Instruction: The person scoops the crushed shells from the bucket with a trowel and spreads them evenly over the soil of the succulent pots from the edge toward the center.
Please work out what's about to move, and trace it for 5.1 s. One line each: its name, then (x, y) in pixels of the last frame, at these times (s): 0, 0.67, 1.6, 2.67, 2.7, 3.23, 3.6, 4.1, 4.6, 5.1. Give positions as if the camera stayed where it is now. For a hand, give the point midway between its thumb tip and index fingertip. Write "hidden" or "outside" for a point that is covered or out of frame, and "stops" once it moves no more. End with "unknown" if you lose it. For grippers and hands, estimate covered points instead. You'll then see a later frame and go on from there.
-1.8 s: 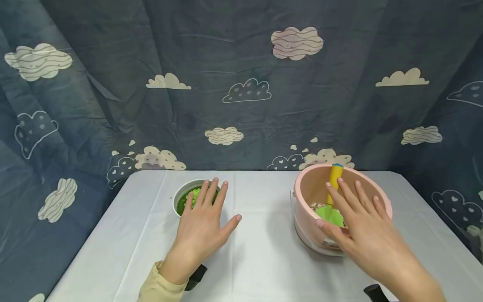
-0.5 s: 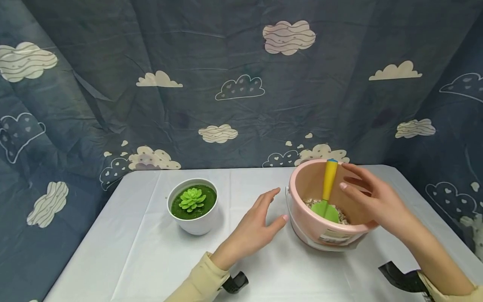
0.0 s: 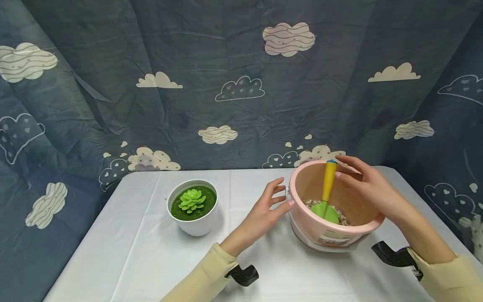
green trowel with yellow handle: (325, 198) (326, 198) (330, 200) (333, 190) (332, 190) (336, 174) (331, 185) (327, 185) (321, 190) (324, 199)
left hand: (295, 188) (307, 183) stops
right hand: (342, 166) (335, 167) (333, 169) (345, 159) (345, 159) (361, 159) (350, 169) (342, 166) (335, 171) (333, 177)

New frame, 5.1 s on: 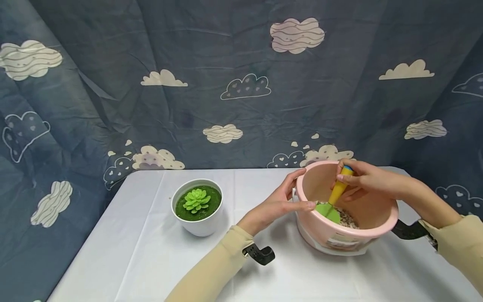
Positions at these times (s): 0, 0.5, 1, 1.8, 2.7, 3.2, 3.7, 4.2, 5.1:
green trowel with yellow handle: (333, 200) (333, 202) (334, 202) (336, 203) (337, 204) (343, 202) (352, 202) (360, 200) (372, 203)
right hand: (342, 178) (340, 177) (338, 176) (341, 178) (342, 174) (352, 171) (374, 172) (389, 173) (410, 179)

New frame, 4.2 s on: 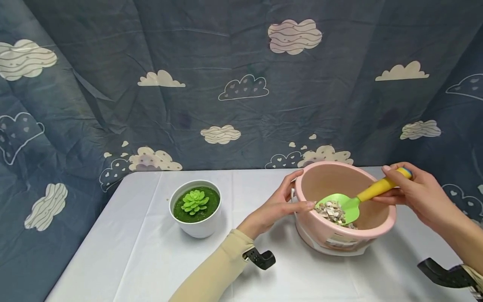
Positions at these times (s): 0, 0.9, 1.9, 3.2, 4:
green trowel with yellow handle: (358, 200) (369, 203) (375, 194) (349, 185) (329, 184)
scoop of crushed shells: (331, 211) (334, 209) (337, 198) (313, 189) (296, 192)
left hand: (313, 185) (313, 186) (313, 185) (296, 189) (271, 189)
right hand: (386, 173) (407, 179) (415, 172) (389, 163) (369, 160)

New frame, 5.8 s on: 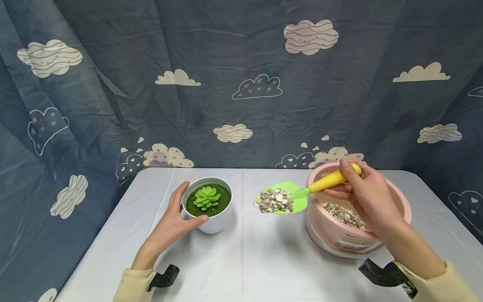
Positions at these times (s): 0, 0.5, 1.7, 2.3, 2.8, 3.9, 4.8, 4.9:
green trowel with yellow handle: (306, 191) (293, 198) (253, 200) (244, 193) (236, 187) (232, 185) (229, 183) (228, 183)
scoop of crushed shells: (274, 201) (261, 212) (221, 215) (215, 203) (208, 196) (207, 194) stops
right hand: (344, 164) (325, 170) (287, 171) (277, 170) (268, 167) (264, 169) (257, 162) (255, 161)

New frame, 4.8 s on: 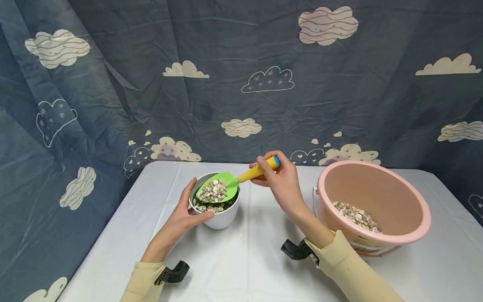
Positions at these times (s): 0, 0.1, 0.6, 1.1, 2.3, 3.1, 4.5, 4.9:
green trowel with yellow handle: (237, 180) (236, 180) (233, 178) (231, 177) (227, 176) (225, 175) stops
scoop of crushed shells: (212, 192) (212, 192) (210, 191) (209, 193) (203, 198) (203, 200) (205, 207) (205, 207)
right hand: (266, 159) (264, 158) (259, 155) (254, 155) (249, 155) (244, 150) (237, 151) (239, 148)

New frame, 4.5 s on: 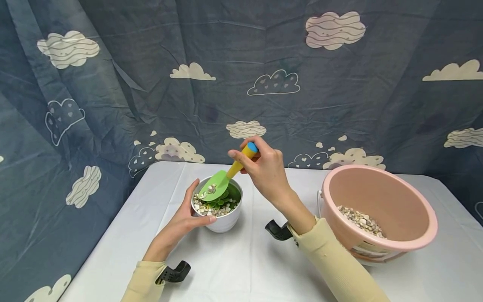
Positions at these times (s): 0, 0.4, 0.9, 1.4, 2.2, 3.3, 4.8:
green trowel with yellow handle: (228, 176) (228, 176) (228, 176) (228, 177) (227, 176) (232, 177) (266, 183)
right hand: (243, 153) (245, 150) (243, 151) (242, 151) (240, 151) (253, 148) (312, 165)

